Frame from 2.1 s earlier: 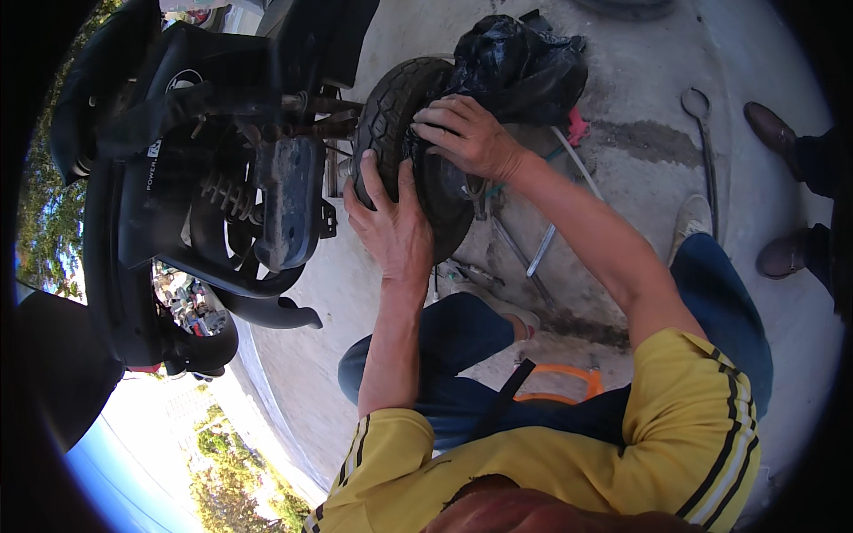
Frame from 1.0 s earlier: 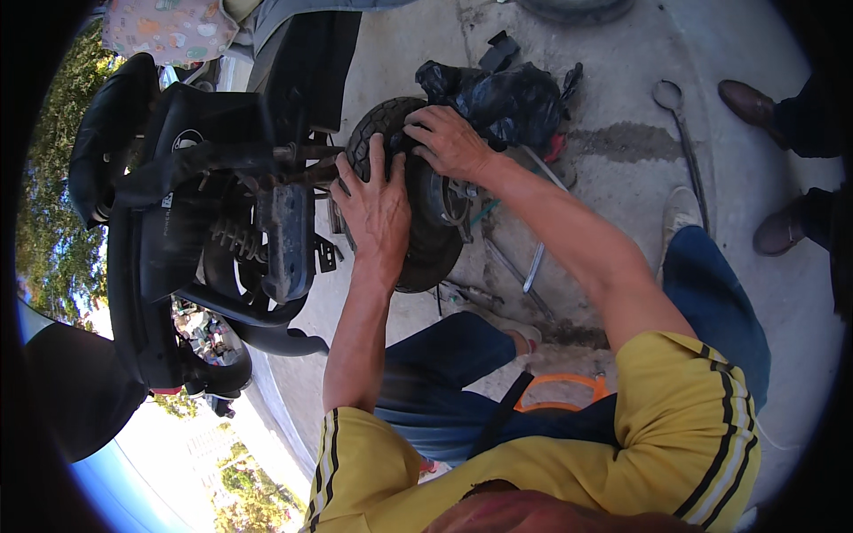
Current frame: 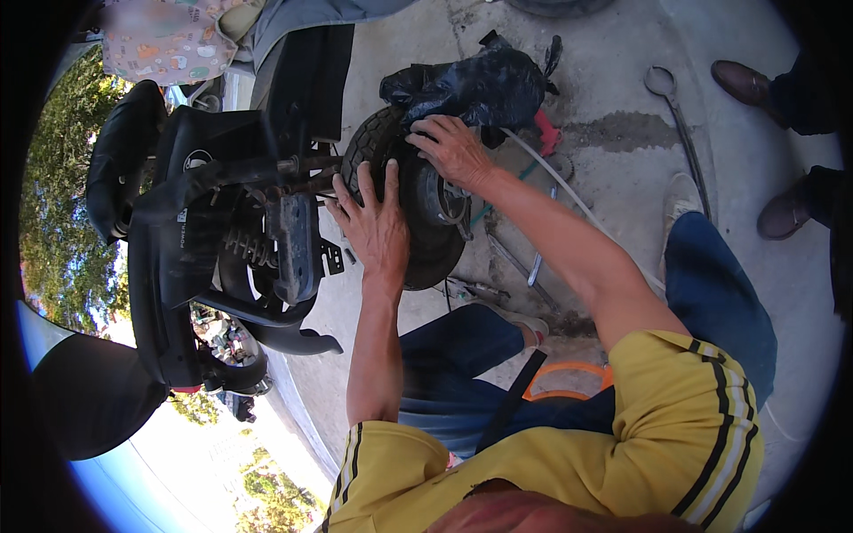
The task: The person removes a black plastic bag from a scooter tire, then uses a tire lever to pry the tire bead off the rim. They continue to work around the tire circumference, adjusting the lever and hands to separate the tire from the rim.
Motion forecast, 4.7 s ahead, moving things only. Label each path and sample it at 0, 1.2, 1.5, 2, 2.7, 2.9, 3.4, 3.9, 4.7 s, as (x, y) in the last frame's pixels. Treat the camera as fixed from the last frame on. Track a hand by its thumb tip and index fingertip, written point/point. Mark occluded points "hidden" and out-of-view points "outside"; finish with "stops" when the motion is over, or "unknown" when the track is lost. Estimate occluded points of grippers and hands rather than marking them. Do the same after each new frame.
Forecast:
black scooter tire on its wheel: (407, 197) (398, 203) (396, 204) (396, 206) (398, 210) (398, 207) (390, 209) (398, 210) (400, 214)
black plastic bag: (480, 88) (489, 118) stops
shiny chrome tire lever: (538, 261) (546, 233) (540, 230) (542, 247) (424, 259) (394, 270) (376, 260) (385, 278) (404, 276)
left hand: (388, 203)/(387, 167) (391, 211)/(337, 181) (391, 213)/(340, 181) (395, 223)/(337, 199) (397, 227)/(354, 200) (396, 226)/(358, 200) (384, 213)/(356, 184) (379, 214)/(354, 188) (378, 213)/(364, 188)
right hand: (423, 152)/(411, 139) (544, 246)/(550, 223) (550, 241)/(559, 226) (564, 256)/(566, 252) (468, 248)/(470, 229) (443, 250)/(446, 220) (428, 257)/(426, 214) (442, 293)/(435, 244) (451, 286)/(443, 248)

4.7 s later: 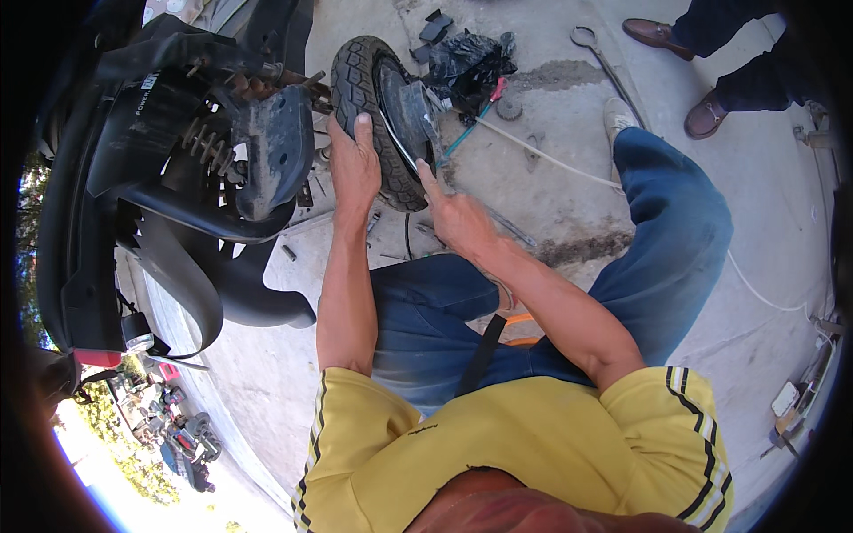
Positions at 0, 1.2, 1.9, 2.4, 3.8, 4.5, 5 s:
black scooter tire on its wheel: (382, 123) (385, 125) (377, 119) (379, 115) (388, 96) (388, 104) (388, 120)
shiny chrome tire lever: (409, 155) (411, 159) (412, 136) (396, 144) (500, 192) (463, 190) (424, 158)
left hand: (364, 113)/(340, 105) (355, 122)/(350, 119) (377, 179)/(356, 166) (380, 167)/(357, 158) (422, 144)/(384, 136) (420, 167)/(383, 158) (384, 153)/(367, 150)
right hand: (436, 206)/(425, 161) (435, 202)/(428, 161) (422, 171)/(426, 137) (401, 174)/(408, 137) (500, 212)/(501, 176) (464, 206)/(461, 171) (434, 191)/(440, 156)

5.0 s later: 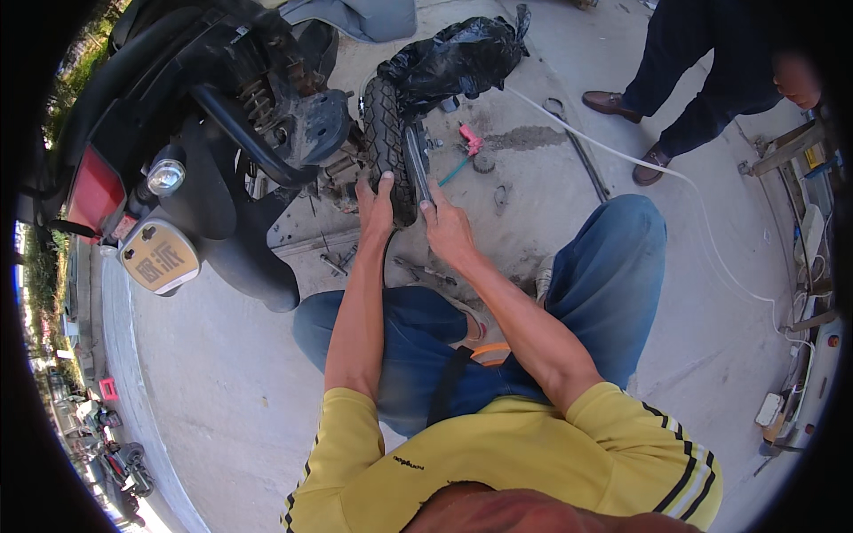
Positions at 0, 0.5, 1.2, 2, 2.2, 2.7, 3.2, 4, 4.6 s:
black scooter tire on its wheel: (391, 147) (387, 147) (384, 147) (405, 148) (397, 151) (385, 129) (391, 138) stops
black plastic bag: (456, 60) (456, 60) (456, 60) (476, 74) (473, 74) (440, 161) (466, 164) stops
shiny chrome tire lever: (420, 176) (407, 172) (402, 170) (469, 177) (490, 167) (441, 135) (415, 153) (402, 175) (412, 145)
left hand: (385, 171)/(365, 173) (376, 179)/(369, 177) (382, 177)/(352, 171) (436, 97)/(403, 44) (429, 100)/(418, 64) (421, 178)/(421, 170) (390, 128)/(361, 102) (362, 159)/(352, 162) (369, 170)/(364, 171)
right hand: (425, 204)/(432, 178) (415, 199)/(416, 175) (409, 196)/(413, 175) (470, 203)/(471, 184) (490, 202)/(493, 180) (444, 161)/(449, 138) (429, 178)/(429, 155) (410, 207)/(411, 175) (419, 171)/(424, 146)

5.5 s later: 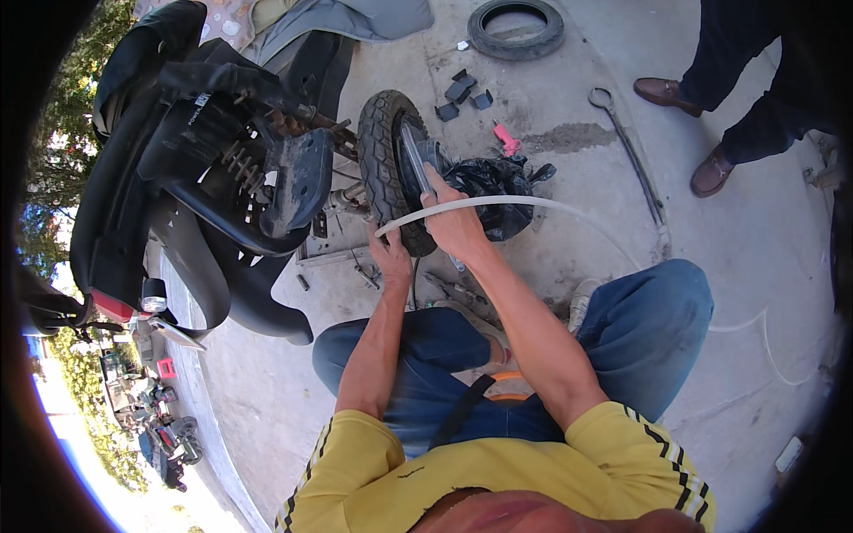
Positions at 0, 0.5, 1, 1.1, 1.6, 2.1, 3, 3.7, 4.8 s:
shiny chrome tire lever: (422, 179) (417, 186) (421, 188) (425, 185) (439, 238) (428, 228) (444, 226) (448, 219) (517, 309)
white air hose: (553, 204) (553, 204) (553, 204) (553, 204) (553, 204) (553, 204) (553, 204) (553, 204) (453, 162)
left hand: (392, 221)/(379, 215) (396, 233)/(377, 226) (397, 230)/(379, 220) (398, 228)/(379, 219) (381, 190)/(370, 181) (378, 196)/(372, 189) (380, 177)/(373, 176) (362, 180)/(367, 180) (395, 193)/(394, 178)
right hand: (425, 196)/(429, 170) (418, 191)/(419, 170) (422, 193)/(425, 173) (423, 202)/(429, 178) (451, 275)/(446, 240) (441, 262)/(433, 222) (457, 267)/(451, 227) (470, 260)/(463, 221) (381, 197)/(374, 167)

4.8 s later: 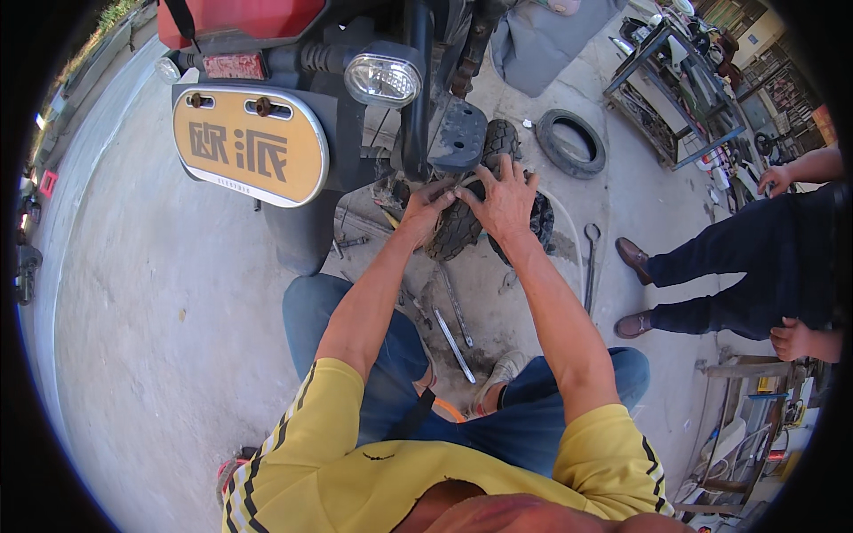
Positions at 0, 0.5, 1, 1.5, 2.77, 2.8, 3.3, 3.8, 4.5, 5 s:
black scooter tire on its wheel: (475, 193) (490, 192) (496, 187) (481, 187) (492, 189) (496, 189) (498, 184) (482, 184) stops
black plastic bag: (533, 224) (533, 224) (533, 224) (533, 224) (533, 224) (533, 224) (533, 224) (500, 244) (518, 240) (518, 240)
white air hose: (568, 221) (534, 245) (529, 260) (534, 278) (526, 274) (526, 274) (527, 284) (458, 341) stops
left hand: (453, 194)/(454, 182) (439, 207)/(446, 202) (446, 211)/(450, 209) (442, 210)/(437, 221) (449, 213)/(440, 219) (452, 213)/(438, 220) (450, 204)/(430, 209) (492, 206)/(453, 174) (480, 197)/(455, 173) (479, 214)/(454, 165)
right hand: (464, 192)/(478, 167) (458, 237)/(460, 214) (445, 238)/(441, 226) (429, 253)/(430, 240) (446, 238)/(448, 232) (446, 238)/(447, 232) (443, 243)/(441, 229) (505, 223)/(517, 207) (515, 166)/(513, 165) (471, 295)/(480, 290)

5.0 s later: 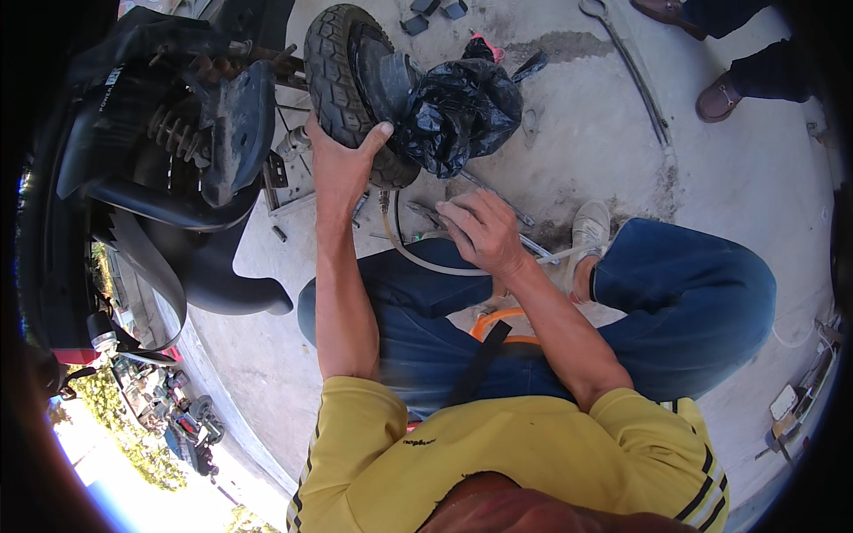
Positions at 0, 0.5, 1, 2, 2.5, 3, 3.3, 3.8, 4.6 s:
dull steel tire lever: (498, 197) (478, 181) (488, 184) (466, 164) (410, 146) (402, 162) (398, 155) (408, 164) (424, 166)
left hand: (383, 126)/(321, 107) (376, 106)/(316, 93) (347, 85)/(299, 88) (398, 143)/(344, 121) (390, 139)/(330, 122) (379, 136)/(333, 126) (376, 125)/(332, 117) (368, 106)/(325, 99) (351, 162)/(353, 161)
right hand: (444, 215)/(445, 207) (493, 205)/(495, 194) (498, 196)/(501, 185) (478, 190)/(482, 178) (435, 184)/(425, 148) (428, 204)/(412, 159) (423, 190)/(406, 148) (441, 202)/(425, 167) (432, 183)/(423, 162)

